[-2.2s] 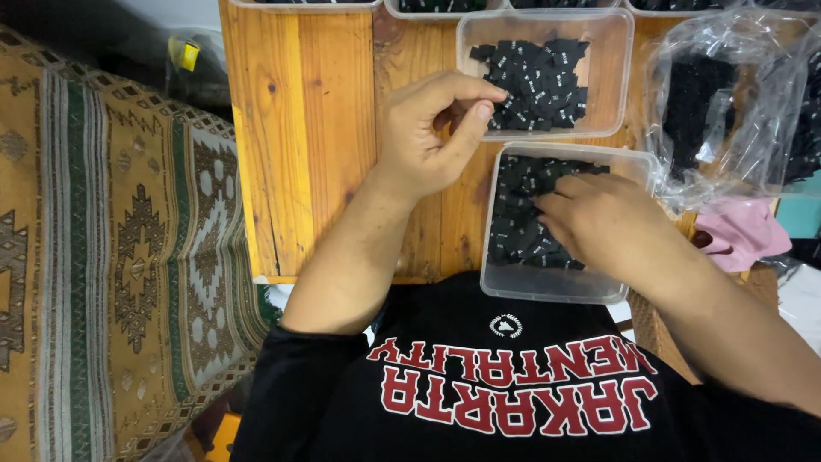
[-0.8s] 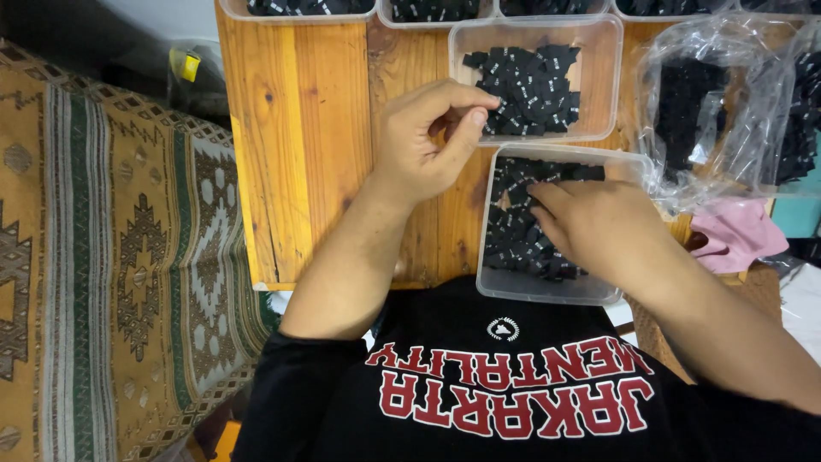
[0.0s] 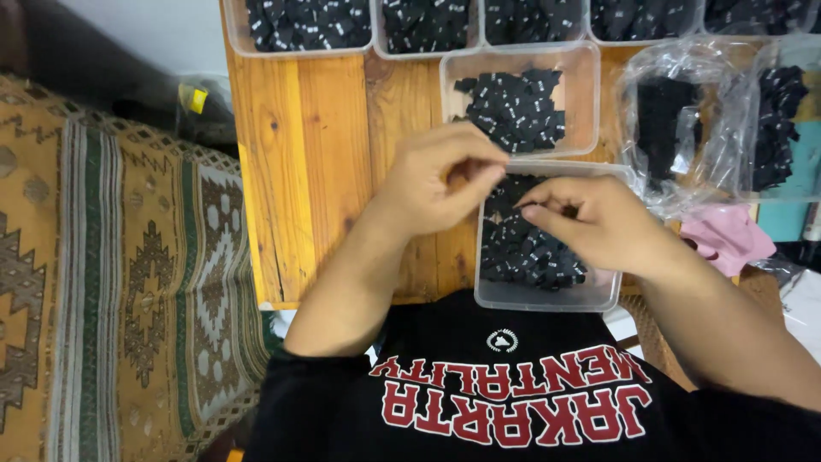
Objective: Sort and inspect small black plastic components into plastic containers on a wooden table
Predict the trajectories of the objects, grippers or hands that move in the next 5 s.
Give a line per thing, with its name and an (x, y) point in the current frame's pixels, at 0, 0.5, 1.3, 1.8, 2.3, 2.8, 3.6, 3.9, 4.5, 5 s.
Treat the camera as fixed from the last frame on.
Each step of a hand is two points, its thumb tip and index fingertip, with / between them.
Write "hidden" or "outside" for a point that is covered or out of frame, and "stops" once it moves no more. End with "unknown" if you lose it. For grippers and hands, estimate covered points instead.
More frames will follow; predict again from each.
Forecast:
bunch of small black size labels: (518, 207) (537, 194) (511, 156) (525, 161) (523, 165) (522, 164) (520, 162) (519, 159) (520, 158) (511, 152)
left hand: (505, 167)/(509, 167) (536, 201)/(542, 187) (508, 162)/(501, 157) (518, 171)/(524, 168) (516, 170)/(526, 175) (516, 170)/(523, 173) (514, 163)/(523, 161) (515, 160)/(525, 157) (514, 158)/(522, 152) (505, 162)/(513, 137)
right hand: (529, 216)/(521, 207) (545, 202)/(530, 203) (545, 212)/(533, 182) (522, 220)/(514, 201) (530, 263)/(532, 255) (517, 239)/(490, 231) (479, 213)/(494, 211) (481, 210)/(500, 209) (482, 213)/(495, 212) (525, 233)/(513, 230)

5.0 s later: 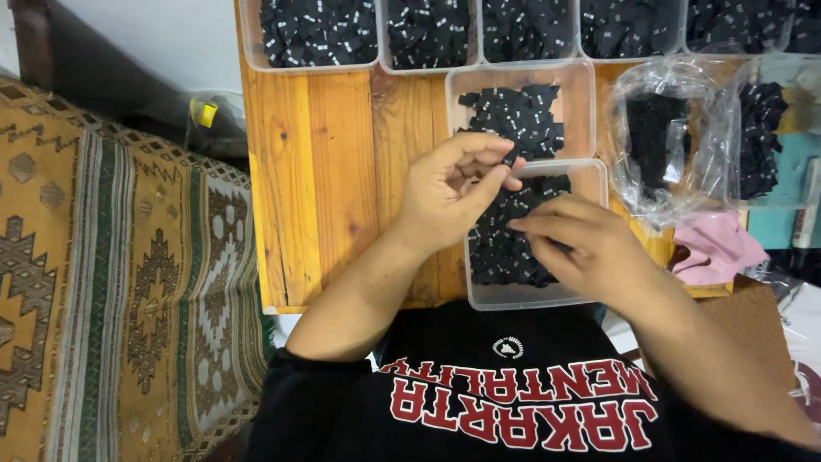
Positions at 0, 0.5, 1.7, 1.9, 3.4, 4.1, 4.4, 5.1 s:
bunch of small black size labels: (511, 157) (525, 185) (543, 216) (543, 207) (552, 219) (560, 222) (556, 226) (538, 216)
left hand: (506, 167)/(512, 142) (526, 194)/(529, 161) (539, 220)/(544, 205) (540, 214)/(545, 192) (550, 224)/(552, 192) (549, 226)/(549, 194) (547, 234)/(548, 217) (520, 208)/(555, 182)
right hand: (525, 235)/(513, 232) (548, 235)/(554, 212) (546, 229)/(556, 183) (540, 229)/(543, 204) (558, 229)/(560, 220) (565, 227)/(568, 217) (563, 229)/(564, 219) (549, 221)/(550, 211)

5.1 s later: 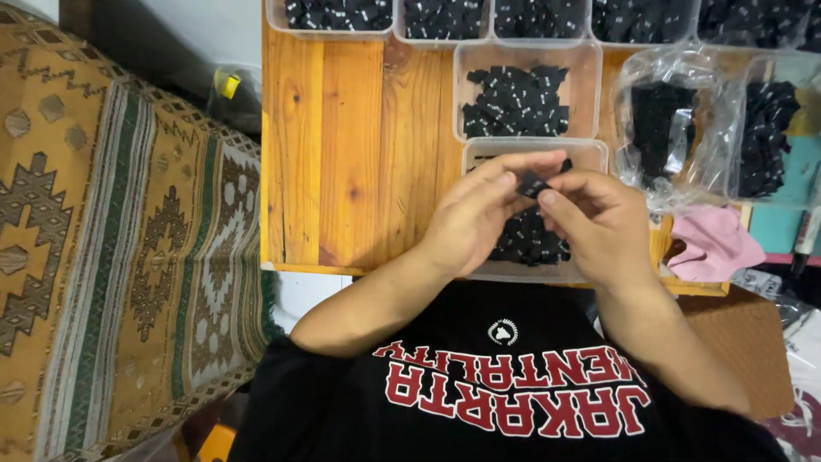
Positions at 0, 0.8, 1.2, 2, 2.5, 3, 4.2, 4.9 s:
bunch of small black size labels: (531, 186) (429, 133) (418, 118) (422, 126) (426, 128) (432, 133) (492, 107) (487, 114)
left hand: (512, 172)/(549, 150) (379, 103)/(432, 92) (375, 93)/(421, 80) (383, 96)/(430, 91) (390, 99)/(435, 96) (391, 105)/(449, 88) (506, 100)/(506, 63) (491, 94)/(510, 76)
right hand: (543, 195)/(544, 185) (513, 202)/(497, 187) (503, 197)/(487, 180) (509, 185)/(498, 175) (509, 193)/(509, 193) (517, 188)/(510, 183) (498, 246)/(476, 233) (504, 230)/(500, 209)

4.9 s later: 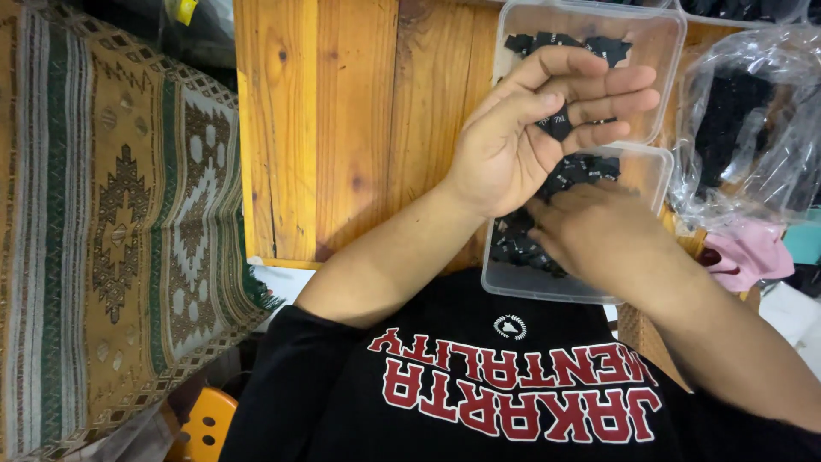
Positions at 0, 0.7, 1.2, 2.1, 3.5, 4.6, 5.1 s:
bunch of small black size labels: (554, 122) (546, 114) (549, 116) (567, 140) (564, 138) (585, 158) (577, 152)
left hand: (562, 94)/(597, 76) (537, 88)/(587, 65) (543, 80)/(596, 75) (573, 131)/(617, 102) (563, 120)/(608, 107) (596, 124)/(649, 126) (584, 117)/(640, 103)
right hand: (533, 237)/(529, 210) (505, 230)/(506, 228) (545, 204)/(547, 198) (555, 248)/(548, 239) (536, 216)/(546, 218) (603, 197)/(611, 191) (599, 200)/(600, 206)

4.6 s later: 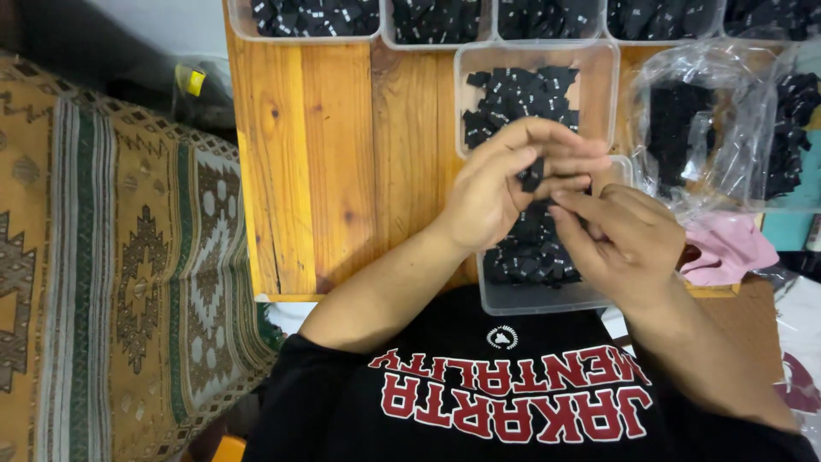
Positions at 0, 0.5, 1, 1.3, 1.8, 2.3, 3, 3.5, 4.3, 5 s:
bunch of small black size labels: (530, 173) (523, 169) (516, 164) (514, 164) (534, 183) (518, 159) (515, 158) (535, 169) (509, 153) (496, 148)
left hand: (535, 144)/(577, 141) (525, 139)/(566, 123) (515, 135)/(548, 120) (512, 135)/(543, 123) (540, 145)/(586, 149) (512, 127)/(556, 123) (508, 129)/(555, 122) (536, 159)/(579, 137) (500, 137)/(539, 114) (470, 130)/(513, 108)
right hand: (554, 206)/(560, 200) (556, 210)/(557, 214) (514, 229)/(520, 238) (515, 222)/(518, 229) (567, 192)/(571, 191) (527, 214)/(526, 224) (508, 228)/(518, 228) (561, 189)/(564, 190) (543, 198)/(542, 184) (576, 206)/(564, 193)

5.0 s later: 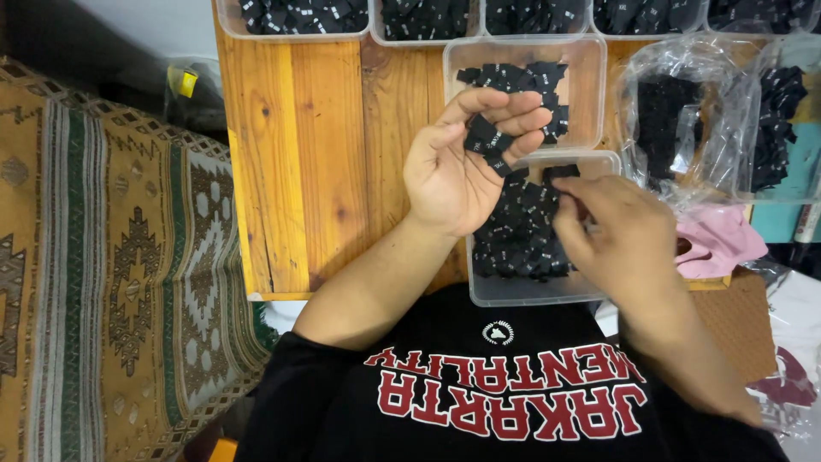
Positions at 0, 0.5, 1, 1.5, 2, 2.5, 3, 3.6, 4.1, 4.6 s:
bunch of small black size labels: (488, 141) (478, 138) (481, 140) (482, 139) (481, 137) (481, 138) (482, 136) (516, 153) (486, 143) (484, 142)
left hand: (461, 123)/(504, 101) (441, 111)/(492, 101) (445, 109)/(499, 103) (444, 109)/(499, 104) (438, 110)/(494, 102) (438, 108)/(496, 102) (448, 108)/(503, 103) (541, 145)/(562, 118) (480, 116)/(508, 93) (475, 111)/(505, 93)
right hand: (568, 199)/(556, 186) (537, 267)/(542, 269) (520, 263)/(544, 269) (522, 244)/(529, 237) (507, 193)/(511, 176) (506, 196)/(515, 176) (530, 179)/(532, 178) (562, 159)/(571, 140) (507, 205)/(500, 184) (518, 192)/(510, 171)

